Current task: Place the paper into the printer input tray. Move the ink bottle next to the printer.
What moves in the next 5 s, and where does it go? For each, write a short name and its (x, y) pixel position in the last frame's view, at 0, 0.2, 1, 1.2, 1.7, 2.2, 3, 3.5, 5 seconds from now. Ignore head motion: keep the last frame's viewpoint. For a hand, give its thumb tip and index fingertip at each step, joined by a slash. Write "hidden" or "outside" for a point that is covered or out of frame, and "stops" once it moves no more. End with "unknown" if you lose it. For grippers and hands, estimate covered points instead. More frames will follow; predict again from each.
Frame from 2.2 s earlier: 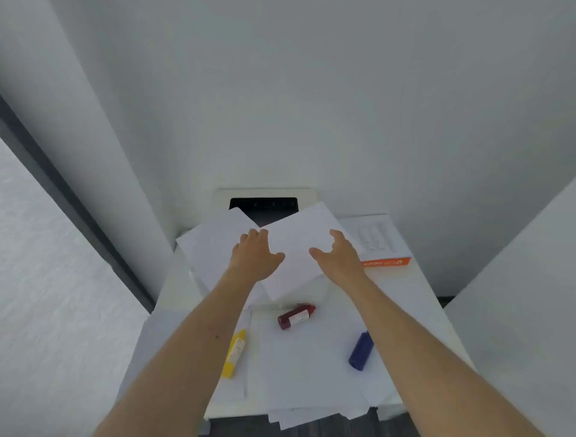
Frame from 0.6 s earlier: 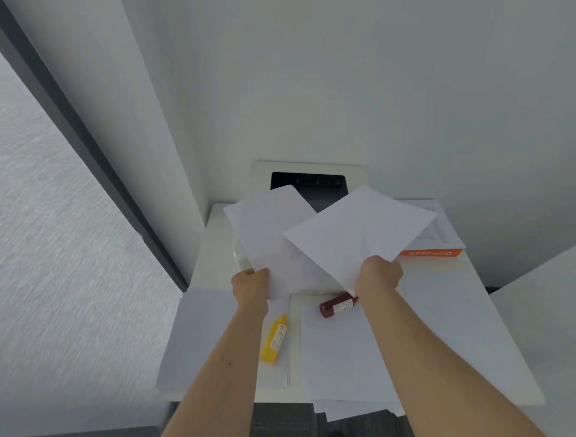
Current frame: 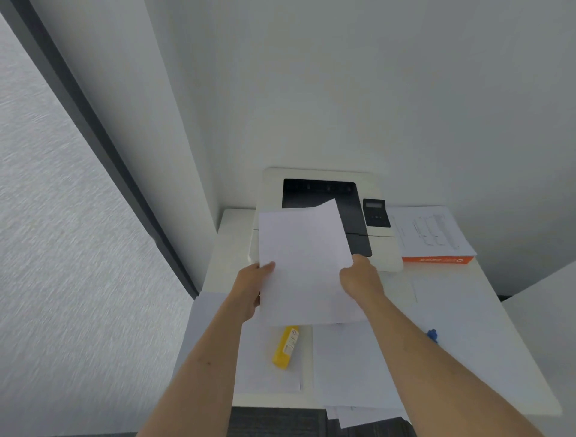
white paper sheets: (304, 266) (304, 264) (358, 206) (392, 186) (430, 195) (469, 229) (452, 231) (427, 228) (430, 232)
blue ink bottle: (433, 336) (433, 336) (433, 336) (433, 336) (433, 336) (433, 336) (433, 336) (433, 336) (323, 320)
left hand: (273, 266)/(276, 270) (274, 275)/(278, 264) (320, 212)/(325, 209) (349, 198)/(355, 191) (393, 214)/(400, 202) (433, 243)/(430, 236) (430, 273)/(429, 282) (452, 348)/(422, 329) (330, 323)/(326, 309)
right hand: (349, 275)/(344, 270) (347, 273)/(344, 271) (402, 241)/(390, 224) (435, 230)/(425, 209) (462, 218)/(453, 205) (503, 241)/(498, 233) (461, 242)/(468, 242) (426, 245)/(425, 249) (353, 320)/(355, 319)

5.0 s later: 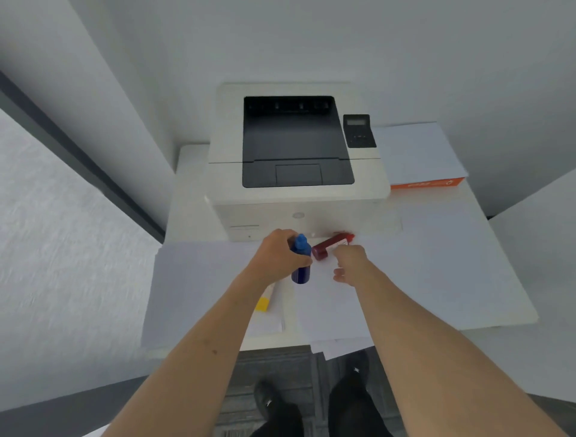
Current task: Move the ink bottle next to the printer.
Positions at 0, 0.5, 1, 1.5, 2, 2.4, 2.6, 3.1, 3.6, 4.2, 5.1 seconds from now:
blue ink bottle: (301, 259) (272, 264) (265, 262) (234, 258) (170, 219) (172, 198) (182, 190) (191, 171) (204, 151) (211, 155) (217, 149)
red ink bottle: (331, 245) (332, 245) (335, 252) (291, 247) (202, 238) (189, 220) (194, 213) (198, 189) (206, 177) (209, 171) (220, 167)
left hand: (309, 261)/(304, 247) (276, 269)/(275, 259) (269, 270)/(268, 261) (242, 263)/(229, 247) (177, 228)/(167, 210) (175, 207)/(170, 189) (183, 198)/(182, 182) (189, 176)/(193, 159) (198, 158)/(204, 142) (193, 177)/(202, 139) (220, 171)/(210, 145)
right hand: (335, 255)/(338, 254) (319, 242)/(332, 250) (323, 255)/(334, 252) (278, 267)/(293, 247) (195, 254)/(205, 239) (182, 221)/(192, 219) (191, 221)/(197, 213) (192, 196)/(201, 191) (201, 180)/(211, 178) (200, 183)/(214, 173) (201, 215)/(204, 207)

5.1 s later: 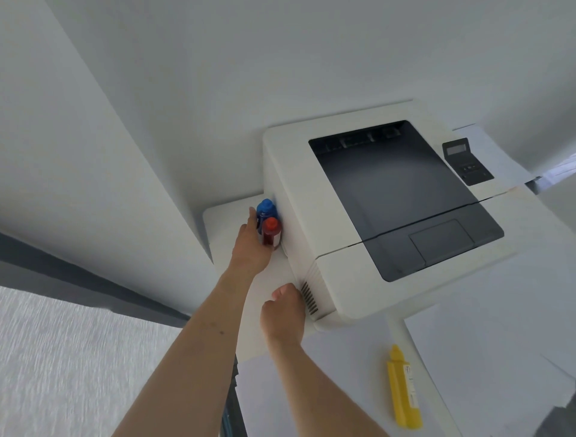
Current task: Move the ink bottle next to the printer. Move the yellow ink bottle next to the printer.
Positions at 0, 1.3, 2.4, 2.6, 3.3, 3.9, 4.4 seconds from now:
yellow ink bottle: (403, 387) hidden (285, 364) (258, 329) (270, 268) (273, 275) (281, 269)
stack of white paper: (337, 378) (337, 378) (318, 418) (319, 419) (304, 426) (294, 429) outside
left hand: (274, 239)/(250, 206) (290, 348)/(288, 344) (310, 402)/(270, 358) (309, 408)/(266, 376) (274, 398)/(267, 378) (279, 402)/(271, 368) (284, 415)/(283, 409)
right hand: (275, 309)/(271, 295) (386, 371)/(402, 346) (270, 363)/(274, 336) (246, 329)/(252, 304) (271, 277)/(277, 254) (255, 300)/(255, 276) (265, 298)/(268, 265)

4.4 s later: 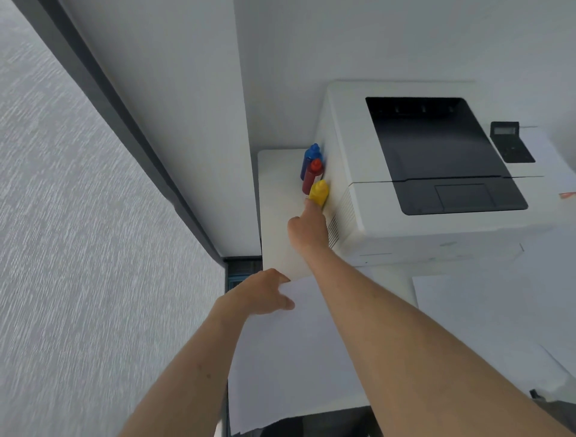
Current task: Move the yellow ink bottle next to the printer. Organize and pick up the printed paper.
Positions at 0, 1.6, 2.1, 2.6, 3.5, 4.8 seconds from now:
yellow ink bottle: (319, 193) (405, 268) hidden hidden hidden hidden
stack of white paper: (297, 351) outside (542, 383) (564, 316) (551, 313) (540, 315)
left hand: (294, 306)/(294, 301) (372, 407)/(372, 400) (477, 333)/(471, 331) (522, 281)/(506, 267) (519, 298)/(500, 254) (493, 329)/(445, 306)
right hand: (298, 221)/(306, 198) (491, 409)/(492, 402) outside/(572, 404) outside outside outside

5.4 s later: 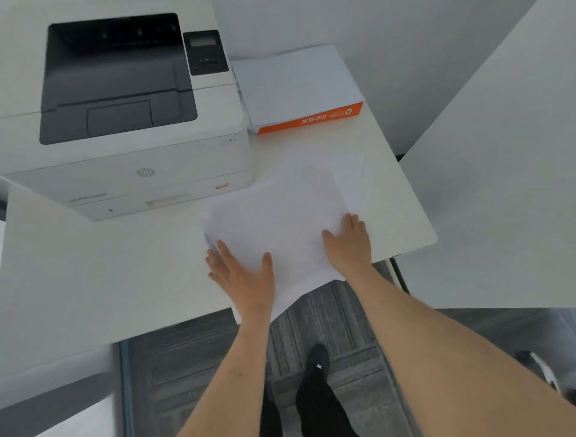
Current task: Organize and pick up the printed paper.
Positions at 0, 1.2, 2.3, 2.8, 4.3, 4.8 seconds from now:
stack of white paper: (284, 234) (301, 248) (315, 254) (312, 272) (323, 261) (316, 266)
left hand: (268, 255)/(219, 243) (269, 275)/(256, 296) (319, 304)/(311, 300) (249, 279)/(220, 261) (275, 274)/(268, 255) (287, 266)/(277, 255)
right hand: (330, 230)/(350, 214) (339, 201)/(351, 189) (346, 272)/(350, 273) (353, 280)/(358, 276) unknown

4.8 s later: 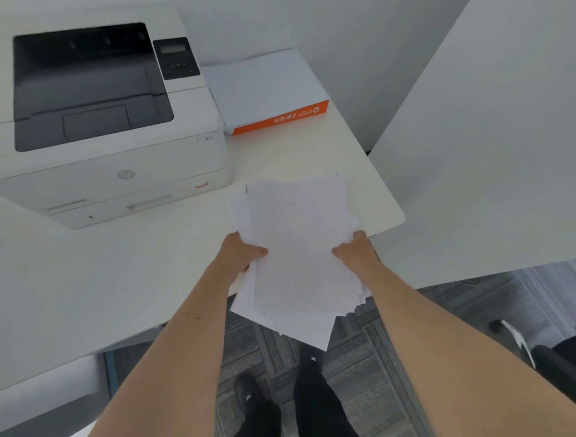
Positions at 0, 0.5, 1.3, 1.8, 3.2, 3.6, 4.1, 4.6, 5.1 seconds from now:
stack of white paper: (299, 252) (294, 159) (275, 151) (262, 165) (246, 155) (242, 169) (235, 184) (239, 213) (228, 214)
left hand: (272, 254)/(262, 246) (255, 204)/(251, 180) (232, 158)/(219, 137) (216, 160)/(196, 127) (198, 165)/(190, 124) (208, 179)/(186, 146) (190, 186)/(200, 189) (219, 244)/(216, 232) (175, 256)/(172, 235)
right hand: (334, 252)/(348, 240) (355, 203)/(351, 186) (329, 168)/(336, 136) (314, 163)/(317, 145) (297, 162)/(293, 121) (294, 165)/(296, 145) (286, 182)/(294, 165) (302, 240)/(302, 235) (295, 216)/(277, 199)

